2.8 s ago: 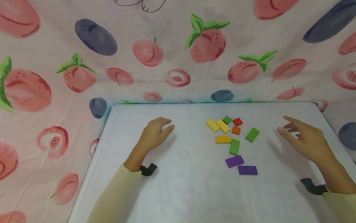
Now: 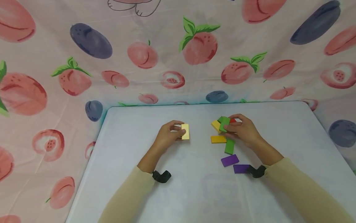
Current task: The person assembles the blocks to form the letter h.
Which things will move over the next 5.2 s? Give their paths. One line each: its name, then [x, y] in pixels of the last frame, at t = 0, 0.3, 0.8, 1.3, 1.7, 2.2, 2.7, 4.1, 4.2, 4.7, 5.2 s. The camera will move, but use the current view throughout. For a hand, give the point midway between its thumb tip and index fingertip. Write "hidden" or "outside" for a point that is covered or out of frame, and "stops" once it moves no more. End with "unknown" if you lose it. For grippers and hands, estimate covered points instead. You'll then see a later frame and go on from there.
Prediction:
light yellow rectangular block: [185, 131] [182, 140] [179, 152] stops
green rectangular block: [224, 125] [213, 125] [194, 128] [184, 134] [184, 137] [183, 137] stops
left hand: [186, 128] [183, 137] [180, 148] [181, 149] [180, 150] [180, 150] [179, 149] [179, 149] [179, 149] [179, 149] [178, 147]
right hand: [226, 122] [215, 123] [196, 126] [186, 132] [186, 134] [185, 135] stops

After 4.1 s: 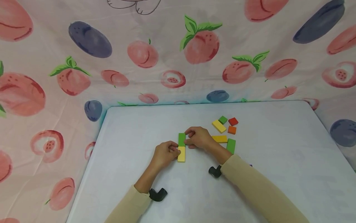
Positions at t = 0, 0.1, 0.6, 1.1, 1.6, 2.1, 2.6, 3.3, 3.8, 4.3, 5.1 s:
golden orange-yellow rectangular block: [220, 139] [220, 139] [220, 139] [220, 139] [220, 139] [220, 139] [219, 140] [219, 140] [219, 140] [215, 133] [203, 128]
left hand: [180, 149] [180, 149] [180, 149] [178, 147] [177, 141] [183, 145] [183, 146] unknown
right hand: [185, 138] [185, 138] [185, 138] [185, 137] [196, 129] [216, 134] [220, 137] [220, 139] [219, 138] [214, 129] [202, 126]

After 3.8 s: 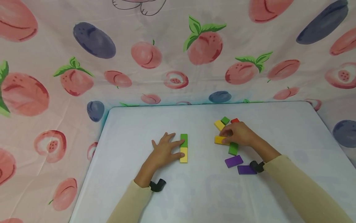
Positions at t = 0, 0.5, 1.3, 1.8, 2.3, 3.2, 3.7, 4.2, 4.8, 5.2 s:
golden orange-yellow rectangular block: [222, 141] [217, 134] [206, 129] [197, 126] [189, 126] [185, 125] stops
right hand: [222, 139] [216, 130] [205, 126] [198, 123] [190, 123] [187, 122] [187, 123] stops

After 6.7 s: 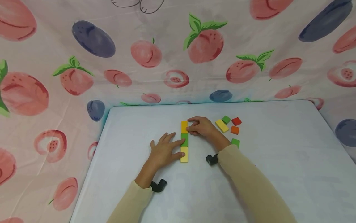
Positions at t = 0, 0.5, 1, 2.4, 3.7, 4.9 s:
light yellow rectangular block: [222, 126] [222, 126] [222, 126] [221, 126] [222, 126] [213, 124]
right hand: [187, 124] [195, 122] [209, 119] [220, 125] [220, 126] [211, 120]

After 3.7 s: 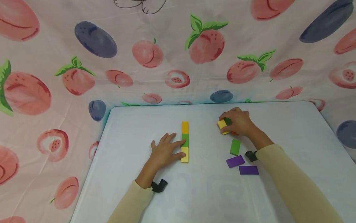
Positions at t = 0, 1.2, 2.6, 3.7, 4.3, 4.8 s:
light yellow rectangular block: [223, 126] [214, 124] [198, 121] [192, 114] stops
right hand: [221, 126] [212, 120] [200, 117] [194, 112] [192, 113] [192, 114]

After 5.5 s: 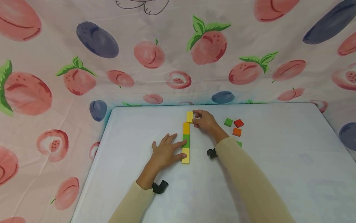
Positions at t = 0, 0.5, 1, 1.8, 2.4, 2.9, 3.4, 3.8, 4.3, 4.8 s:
right hand: [193, 116] [192, 116] [191, 116] [191, 116] [191, 116] [191, 114] [202, 111] [218, 123] [233, 143] [238, 148]

